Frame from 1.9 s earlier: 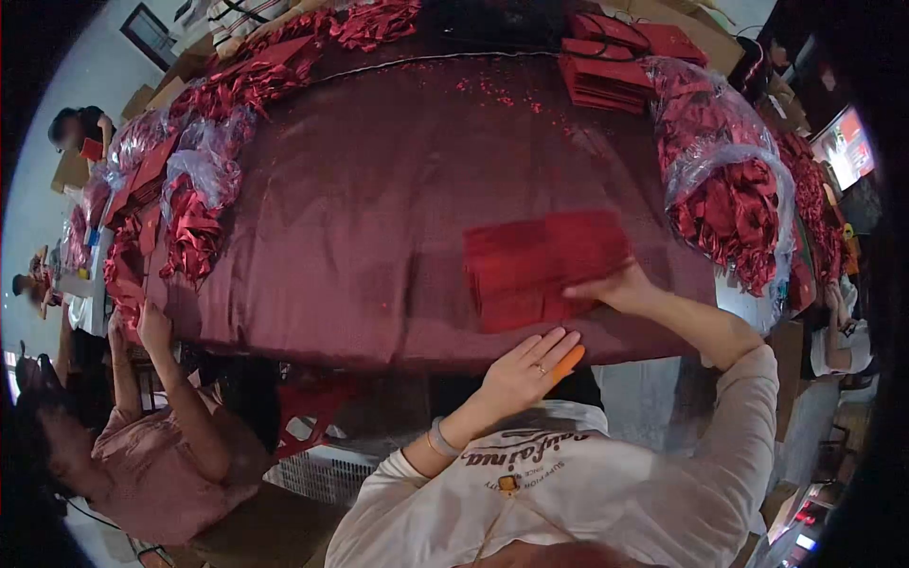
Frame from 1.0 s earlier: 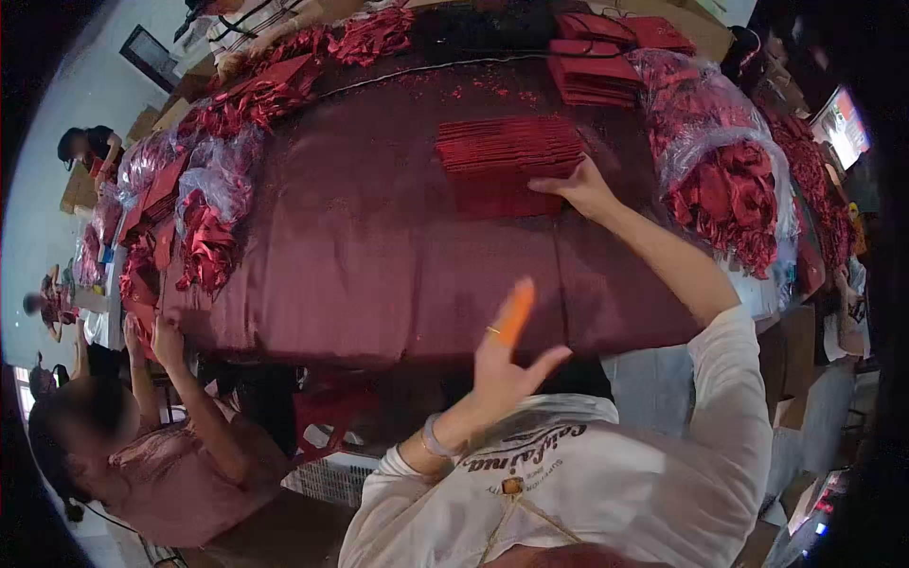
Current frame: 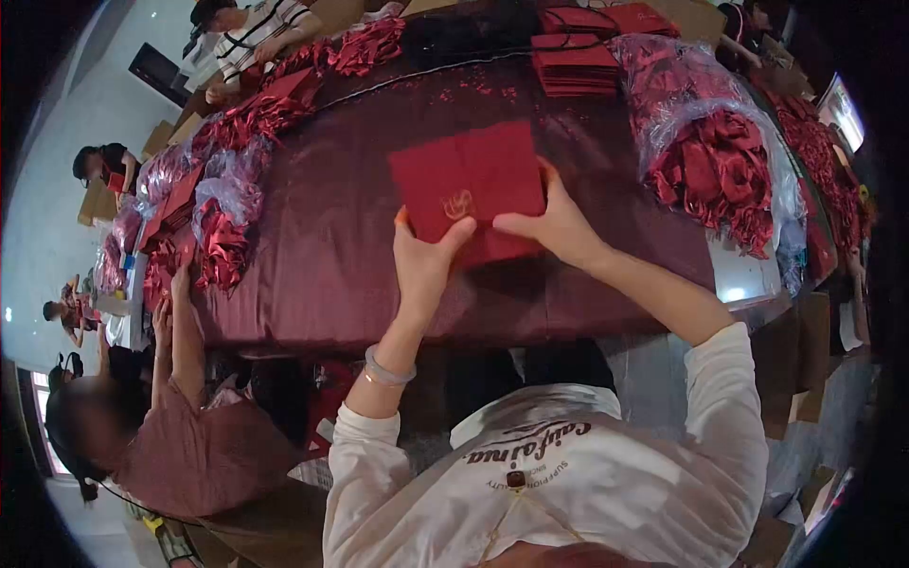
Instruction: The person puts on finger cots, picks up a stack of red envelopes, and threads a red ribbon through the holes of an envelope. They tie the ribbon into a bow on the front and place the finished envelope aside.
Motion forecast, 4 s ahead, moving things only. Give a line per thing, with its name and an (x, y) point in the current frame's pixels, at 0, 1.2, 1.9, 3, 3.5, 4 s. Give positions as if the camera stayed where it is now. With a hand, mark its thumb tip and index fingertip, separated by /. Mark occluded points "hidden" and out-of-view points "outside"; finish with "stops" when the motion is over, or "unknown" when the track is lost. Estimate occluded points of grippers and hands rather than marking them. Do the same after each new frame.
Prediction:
stack of red paper bags: (467, 190) (452, 177) (452, 177) (452, 177) (451, 178) (455, 140)
red satin ribbon: hidden hidden hidden (589, 229) (571, 236) (580, 222)
left hand: (471, 220)/(423, 195) (450, 307)/(436, 310) (453, 305)/(447, 291) (391, 197)/(368, 192) (403, 172)/(416, 189) (416, 169)/(391, 136)
right hand: (493, 222)/(524, 155) (673, 203)/(681, 187) (642, 130)/(626, 120) (517, 144)/(516, 137) (480, 161)/(509, 186) (494, 182)/(499, 118)

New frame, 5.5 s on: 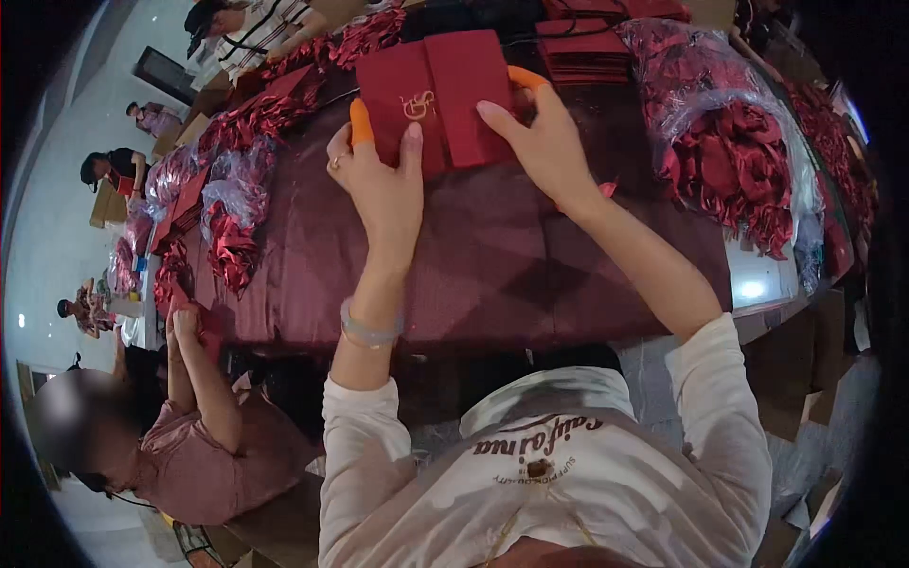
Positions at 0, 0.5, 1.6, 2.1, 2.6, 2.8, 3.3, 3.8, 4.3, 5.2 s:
red paper bag with gold logo: (435, 105) (494, 262) (521, 264) (522, 262) (525, 257) (522, 259) (523, 260) (522, 259) (525, 255) (525, 247)
red satin ribbon: (605, 190) (591, 216) (585, 237) (603, 239) (616, 252) (617, 252) (607, 237) (594, 237) stops
left hand: (415, 136)/(359, 111) (479, 301)/(443, 272) (496, 313)/(476, 276) (495, 317)/(478, 278) (490, 316)/(471, 277) (491, 317)/(472, 278) (493, 311)/(474, 275) (490, 311)/(477, 276) (493, 308)/(482, 277) (494, 299)/(481, 286)
right hand: (485, 109)/(512, 75) (574, 244)/(586, 223) (523, 273)/(515, 270) (508, 296)/(505, 286) (502, 315)/(497, 299) (503, 316)/(496, 295) (511, 293)/(510, 275) (509, 292)/(507, 282) (510, 293)/(511, 281) (514, 301)/(504, 287)

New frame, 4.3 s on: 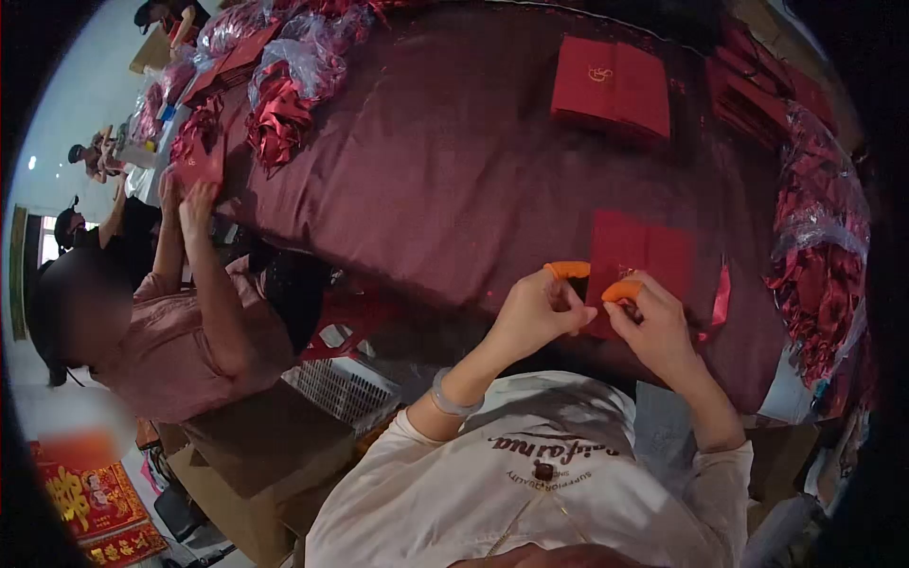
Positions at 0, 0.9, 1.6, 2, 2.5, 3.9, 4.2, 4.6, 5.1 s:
red paper bag with gold logo: (639, 273) (644, 264) (639, 265) (625, 275) (633, 272) (637, 279) (660, 285) (659, 280) (636, 275)
red satin ribbon: (720, 301) (724, 297) (718, 305) (718, 312) (721, 307) (581, 301) (612, 299) (643, 288) (645, 265)
left hand: (589, 314)/(586, 272) (596, 306)/(584, 282) (592, 308)/(582, 289) (589, 317)/(581, 295) (598, 306)/(598, 285) (531, 293)/(531, 266) (559, 280)/(546, 251) (609, 274)/(590, 233) (585, 275)/(558, 231)
right hand: (613, 307)/(619, 295) (613, 316)/(614, 301) (614, 317)/(614, 307) (606, 304)/(614, 283) (619, 300)/(620, 290) (601, 328)/(610, 282) (713, 242)/(733, 248) (691, 255)/(708, 252) (717, 205)/(704, 199)

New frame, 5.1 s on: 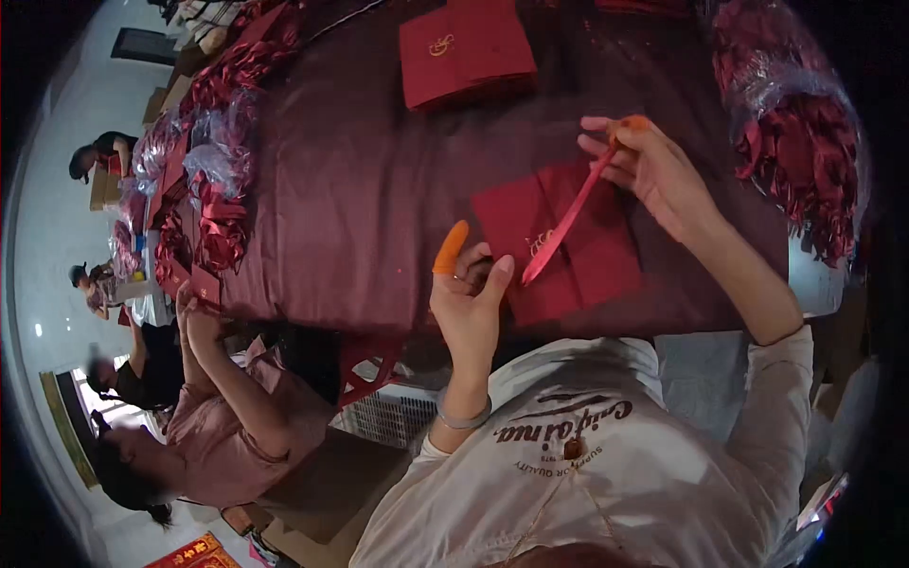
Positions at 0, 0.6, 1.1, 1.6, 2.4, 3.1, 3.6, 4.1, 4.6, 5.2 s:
red paper bag with gold logo: (557, 241) (552, 247) (549, 262) (547, 263) (548, 259) (559, 256) (562, 260) (569, 272) (579, 277) (590, 288)
red satin ribbon: (565, 224) (571, 269) (549, 288) (549, 296) (544, 297) (553, 292) (551, 301) (555, 314) (568, 281) (589, 271)
left hand: (506, 261)/(464, 228) (522, 267)/(471, 226) (504, 271)/(469, 231) (516, 282)/(472, 235) (514, 288)/(469, 238) (517, 283)/(468, 232) (518, 285)/(473, 234) (519, 288)/(469, 234) (520, 283)/(487, 236) (506, 278)/(495, 256)
right hand: (624, 118)/(607, 118) (589, 213)/(581, 203) (527, 243)/(524, 228) (531, 263)/(532, 246) (533, 260)/(540, 252) (534, 237)/(538, 222) (539, 267)/(539, 253) (537, 274)/(534, 257) (552, 251)/(536, 233) (547, 231)/(530, 232)

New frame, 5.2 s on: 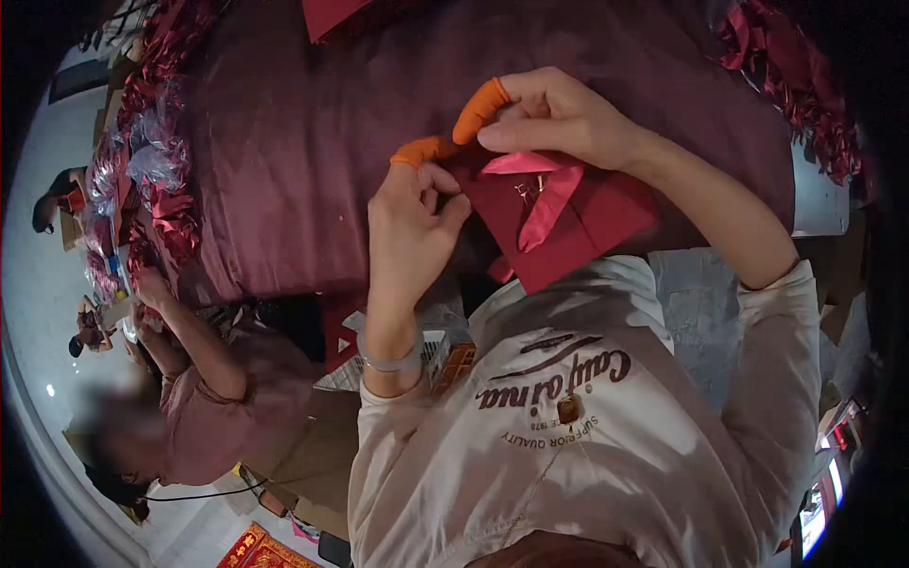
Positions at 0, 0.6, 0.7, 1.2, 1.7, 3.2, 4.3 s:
red paper bag with gold logo: (557, 202) (539, 203) (536, 204) (542, 204) (542, 208) (530, 194) (560, 141)
red satin ribbon: (557, 182) (482, 204) (483, 207) (487, 207) (487, 211) (456, 209) (432, 115)
left hand: (458, 203)/(439, 180) (330, 281)/(308, 273) (383, 285)/(363, 279) (518, 241)/(452, 208) (490, 239)/(429, 191) (408, 266)/(383, 261) (286, 217)/(226, 232)
right hand: (487, 137)/(470, 143) (475, 141)/(461, 135) (473, 140)/(459, 134) (473, 140)/(464, 137) (476, 138)/(465, 137) (520, 181)/(456, 147) (620, 111)/(626, 47)

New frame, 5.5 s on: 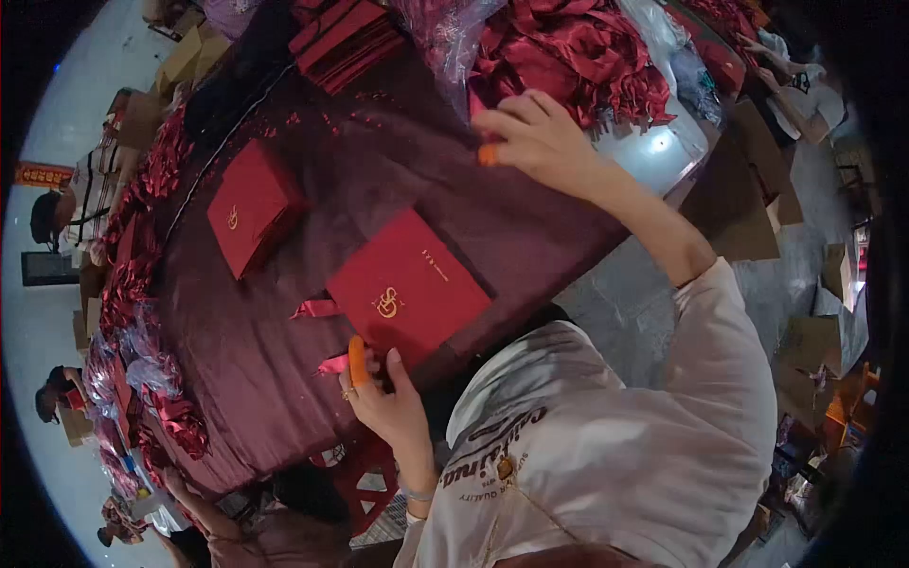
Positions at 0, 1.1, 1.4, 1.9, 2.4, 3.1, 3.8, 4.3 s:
red paper bag with gold logo: (409, 288) (375, 308) (373, 311) stops
red satin ribbon: (318, 308) (323, 365) (325, 365) stops
red satin ribbon: (479, 111) (463, 277) (358, 316) (425, 318) (417, 321) (429, 309) (422, 307) (444, 295)
left hand: (390, 353)/(362, 347) (387, 368)/(353, 353) stops
right hand: (507, 157)/(497, 155) (371, 333)/(361, 323) (363, 322)/(353, 307) (382, 357)/(374, 347) (388, 366)/(379, 361) (380, 358)/(384, 344) (393, 369)/(382, 363) (390, 356)/(386, 342)

